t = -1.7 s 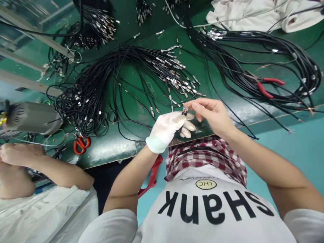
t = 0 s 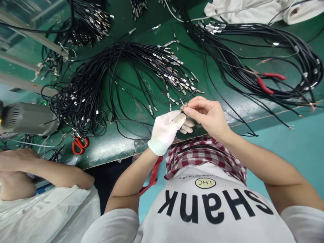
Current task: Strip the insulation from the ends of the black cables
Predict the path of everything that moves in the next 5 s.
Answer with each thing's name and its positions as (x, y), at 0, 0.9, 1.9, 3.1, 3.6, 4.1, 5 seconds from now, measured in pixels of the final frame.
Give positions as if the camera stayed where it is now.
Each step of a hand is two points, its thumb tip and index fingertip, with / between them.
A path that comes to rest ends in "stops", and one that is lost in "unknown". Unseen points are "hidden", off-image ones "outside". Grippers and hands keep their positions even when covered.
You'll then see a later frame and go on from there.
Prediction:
small bunch of black cables: (183, 111) (185, 111) (193, 114) (184, 115) (172, 131) (186, 117) (186, 116)
left hand: (188, 113)/(191, 120) (187, 114)/(189, 123) (192, 115)/(190, 127) (187, 118)/(187, 130) (140, 162)/(149, 156) (182, 117)/(187, 116) (187, 117)/(188, 125)
right hand: (184, 111)/(185, 110) (191, 110)/(186, 111) (194, 106)/(195, 110) (188, 114)/(186, 114) (195, 110)/(196, 109) (195, 111)/(193, 108) (188, 109)/(187, 110)

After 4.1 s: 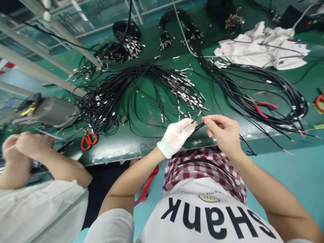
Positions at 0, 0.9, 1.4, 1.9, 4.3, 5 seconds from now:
large bundle of black cables: (131, 73) (131, 73) (131, 73) (131, 73) (123, 79) (128, 73)
small bunch of black cables: (197, 126) (197, 124) (175, 87) (172, 99) (168, 112) (165, 100)
left hand: (194, 125)/(197, 125) (199, 125)/(197, 132) (137, 93)/(132, 101) (164, 128)/(164, 117) (90, 96)/(86, 95) (116, 94)/(100, 83)

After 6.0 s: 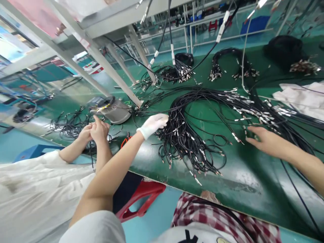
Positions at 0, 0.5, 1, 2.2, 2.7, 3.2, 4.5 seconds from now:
large bundle of black cables: (185, 101) (185, 104) (197, 106) (211, 109) stops
single black cable: hidden hidden hidden (264, 205) (260, 196) (253, 193) (270, 219)
left hand: (169, 120)/(169, 118) (172, 143)/(172, 134) (213, 152)/(217, 144) (256, 196)/(258, 194) (257, 194)/(261, 194) (251, 181)/(246, 185) (267, 213)/(271, 219)
right hand: (246, 136)/(246, 129) (198, 156)/(192, 142) (232, 145)/(233, 139) (278, 219)/(276, 218) (264, 202)/(261, 198) (263, 201)/(264, 202) outside

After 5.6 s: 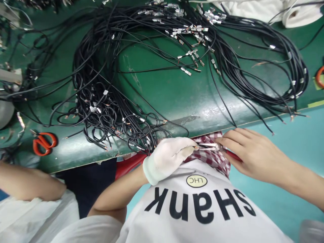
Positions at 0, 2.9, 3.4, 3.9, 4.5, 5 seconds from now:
red-handled pliers: (223, 149) hidden hidden (293, 162) (292, 126) (258, 87)
single black cable: (196, 146) (192, 170) (208, 146) (193, 116) (220, 116) (209, 107)
left hand: (193, 147)/(198, 151) (183, 166)/(182, 174) (180, 134)/(178, 137) (155, 99)/(152, 99) (227, 122)/(222, 127) (216, 115)/(214, 119)

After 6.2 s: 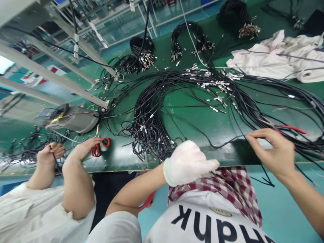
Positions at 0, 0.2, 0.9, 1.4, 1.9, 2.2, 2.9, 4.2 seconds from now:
single black cable: hidden hidden hidden hidden hidden hidden (188, 155) (183, 140)
left hand: (216, 176)/(215, 169) (223, 186)/(218, 180) (221, 154)/(223, 152) (202, 150)/(205, 147) (192, 151)/(195, 151) (184, 150)/(189, 151) (180, 151)/(183, 154) (177, 143)/(180, 143)
right hand: (250, 141)/(250, 138) (240, 143)/(241, 141) (232, 157)/(229, 151) (235, 152)/(232, 152) (214, 166)/(209, 161) (206, 162)/(204, 162) (196, 167)/(195, 167) (192, 142)/(188, 139)

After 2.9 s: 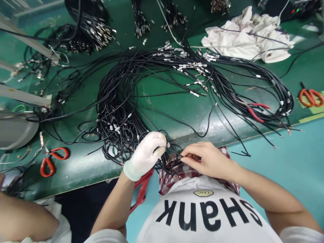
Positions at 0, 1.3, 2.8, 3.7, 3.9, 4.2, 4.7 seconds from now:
red-handled pliers: (252, 107) (252, 107) (252, 107) (253, 107) (261, 111) (241, 164) (231, 164)
single black cable: (173, 148) (166, 132) (186, 133) (213, 144) (213, 145) (211, 156) (211, 160)
left hand: (164, 146)/(168, 149) (159, 138)/(163, 137) (157, 125)/(157, 125) (215, 145)/(221, 144) (216, 151)/(219, 143) (214, 159)/(213, 163) (209, 162)/(205, 167)
right hand: (184, 159)/(183, 159) (176, 133)/(171, 131) (215, 151)/(213, 149) (255, 111)/(257, 100) (264, 121)/(259, 110) (248, 175)/(235, 160) (239, 169)/(228, 158)

